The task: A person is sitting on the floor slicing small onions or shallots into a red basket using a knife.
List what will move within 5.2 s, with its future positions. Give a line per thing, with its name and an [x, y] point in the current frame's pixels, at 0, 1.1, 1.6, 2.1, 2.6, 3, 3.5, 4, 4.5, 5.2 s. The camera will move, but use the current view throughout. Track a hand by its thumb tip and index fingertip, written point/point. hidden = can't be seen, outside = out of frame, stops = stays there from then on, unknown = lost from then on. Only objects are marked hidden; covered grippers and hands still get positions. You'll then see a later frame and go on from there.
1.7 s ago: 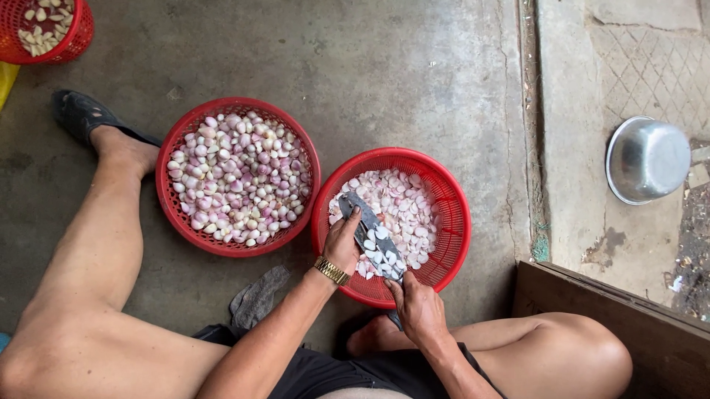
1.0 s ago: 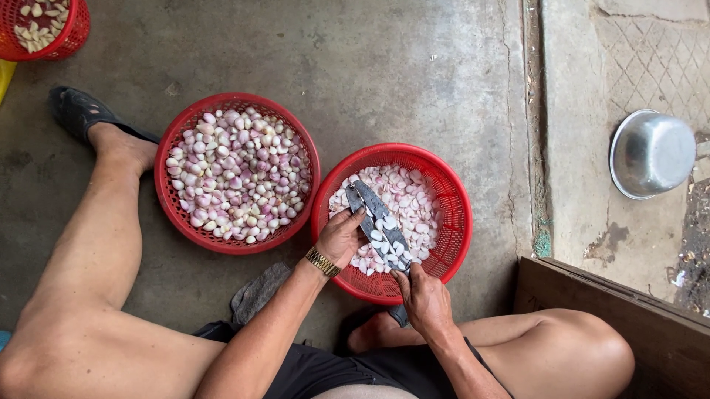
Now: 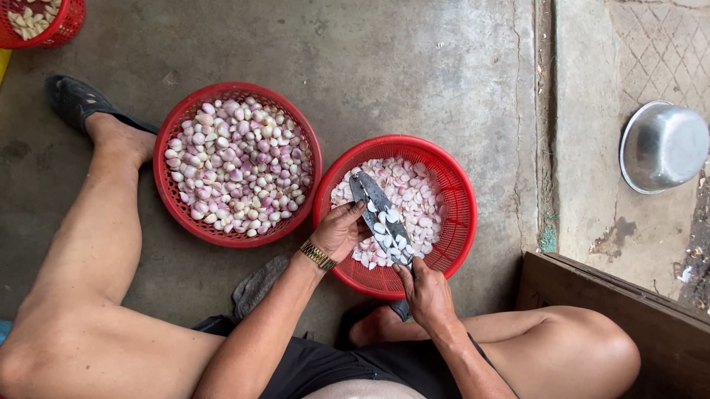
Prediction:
dark-bladed slicing knife: [386, 226] [383, 228] [390, 222] [404, 214] [403, 207] [391, 216] [381, 225] [388, 215] [414, 203] [414, 199]
small peeled shallot: hidden hidden hidden hidden hidden [344, 201] [355, 216] hidden hidden hidden
left hand: [361, 206]/[371, 204] [358, 197]/[367, 204] [367, 203]/[374, 207] [326, 192]/[325, 195] [251, 194]/[244, 187] [334, 189]/[342, 194] [352, 193]/[363, 204] [374, 209]/[378, 214] [361, 212]/[361, 209] [363, 181]/[364, 184]
right hand: [397, 267]/[413, 280] [395, 270]/[413, 280] [397, 266]/[413, 281] [406, 258]/[416, 267] [403, 258]/[408, 260] [401, 261]/[411, 261] [394, 266]/[408, 268] [401, 251]/[413, 264] [415, 242]/[420, 254] [411, 242]/[417, 252]

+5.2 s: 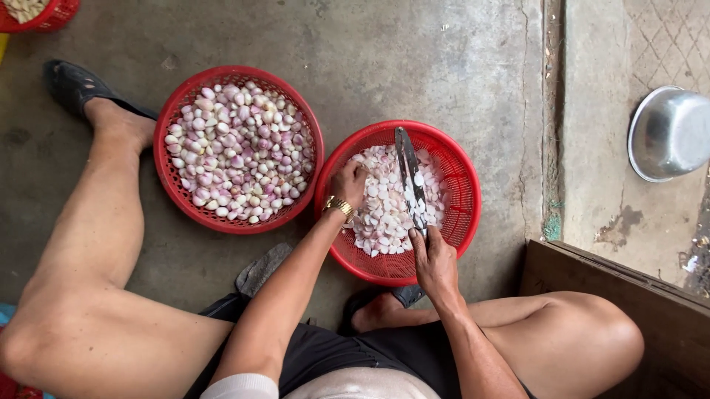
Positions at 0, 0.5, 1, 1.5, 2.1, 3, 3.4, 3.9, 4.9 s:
dark-bladed slicing knife: [414, 188] [376, 218] [382, 219] [392, 206] [385, 211] [396, 207] [390, 214] [389, 209] [401, 202]
left hand: [363, 170]/[364, 173] [349, 185]/[352, 176] [351, 177]/[363, 187] [372, 189]/[373, 212] [363, 191]/[369, 199] [384, 203]/[386, 210] [373, 201]/[371, 193] [261, 209]/[260, 206] [329, 181]/[346, 192]
right hand: [410, 232]/[417, 242] [387, 257]/[400, 261] [394, 260]/[407, 271] [401, 243]/[414, 257] [398, 252]/[409, 263] [404, 247]/[415, 259] [402, 256]/[416, 266] [396, 251]/[407, 261] [407, 245]/[417, 251]

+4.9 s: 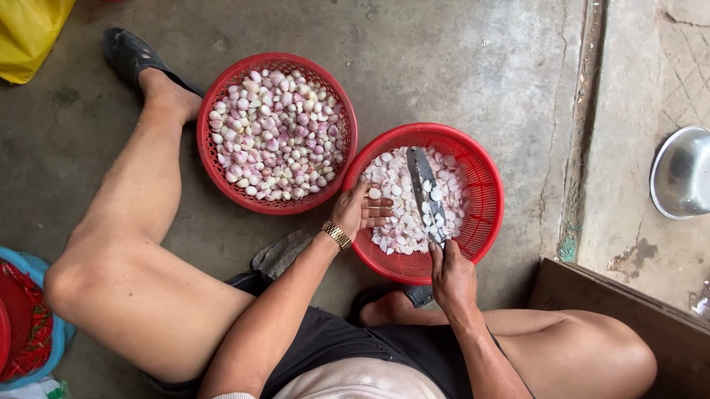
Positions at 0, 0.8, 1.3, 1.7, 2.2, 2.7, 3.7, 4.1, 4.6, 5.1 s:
dark-bladed slicing knife: [429, 203] [410, 212] [419, 203] [413, 205] [417, 207] [407, 219] [424, 198] [420, 198] stops
small peeled shallot: [374, 194] [391, 214] [407, 213] hidden hidden hidden hidden hidden hidden hidden
left hand: [362, 174]/[376, 188] [388, 186]/[394, 202] [400, 194]/[407, 209] [398, 193]/[401, 209] [404, 207]/[406, 222] [396, 200]/[391, 205] [440, 224]/[437, 214] [424, 227]/[426, 217] [435, 230]/[430, 225] [423, 223]/[417, 216]
right hand: [431, 245]/[439, 252] [419, 252]/[429, 262] [425, 240]/[436, 256] [424, 246]/[432, 260] [426, 246]/[434, 261] [418, 261]/[430, 270] [434, 245]/[446, 235] [429, 246]/[441, 236] [435, 245]/[448, 234] [429, 245]/[441, 235]

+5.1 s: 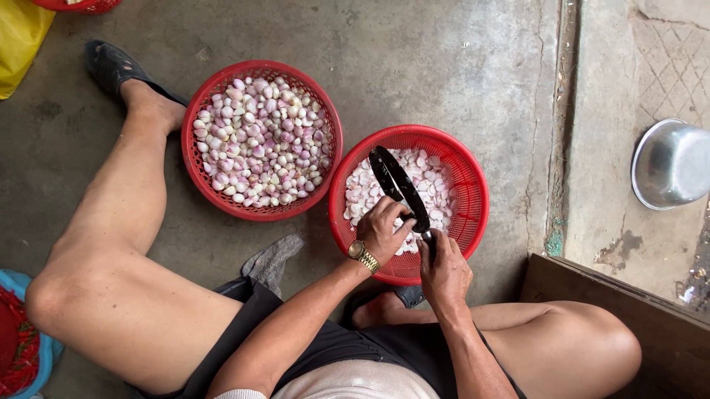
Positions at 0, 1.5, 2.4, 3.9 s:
dark-bladed slicing knife: [405, 197] [416, 201] [407, 207] [399, 211]
left hand: [411, 222]/[405, 215] [276, 186]/[275, 190] [376, 196]/[376, 195] [377, 200]/[383, 197]
right hand: [418, 243]/[430, 233] [423, 251]/[436, 243] [420, 252]/[420, 252] [410, 258]/[423, 261]

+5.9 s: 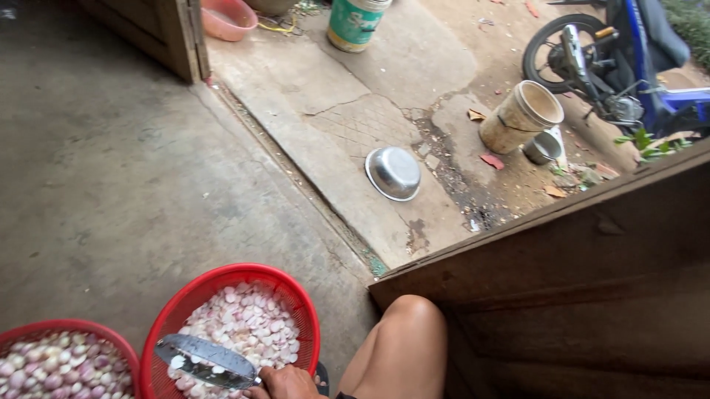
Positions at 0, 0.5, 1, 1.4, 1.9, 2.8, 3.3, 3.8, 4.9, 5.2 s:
dark-bladed slicing knife: [214, 364] [213, 366] [215, 385] [214, 364] [219, 382] [219, 376] [223, 355] [214, 359] [209, 377] [213, 386]
right hand: [252, 392]/[267, 387] [252, 391]/[268, 388] outside/[272, 388] [252, 395]/[269, 385] outside outside/[268, 395] [248, 386]/[268, 383] [241, 390]/[261, 389] outside outside

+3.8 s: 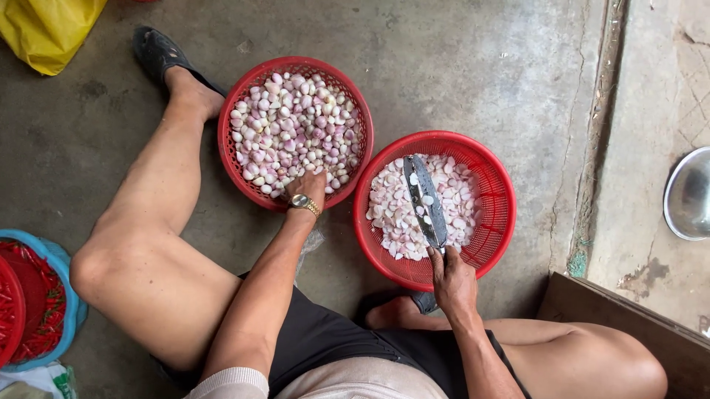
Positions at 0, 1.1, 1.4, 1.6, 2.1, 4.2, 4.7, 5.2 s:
dark-bladed slicing knife: [427, 208] [412, 216] [409, 224] [426, 207] [415, 221] hidden [446, 247] [429, 259]
left hand: [326, 176]/[320, 184] [389, 188]/[400, 204] [388, 193]/[396, 208] [402, 191]/[407, 213] [409, 197]/[404, 206] unknown

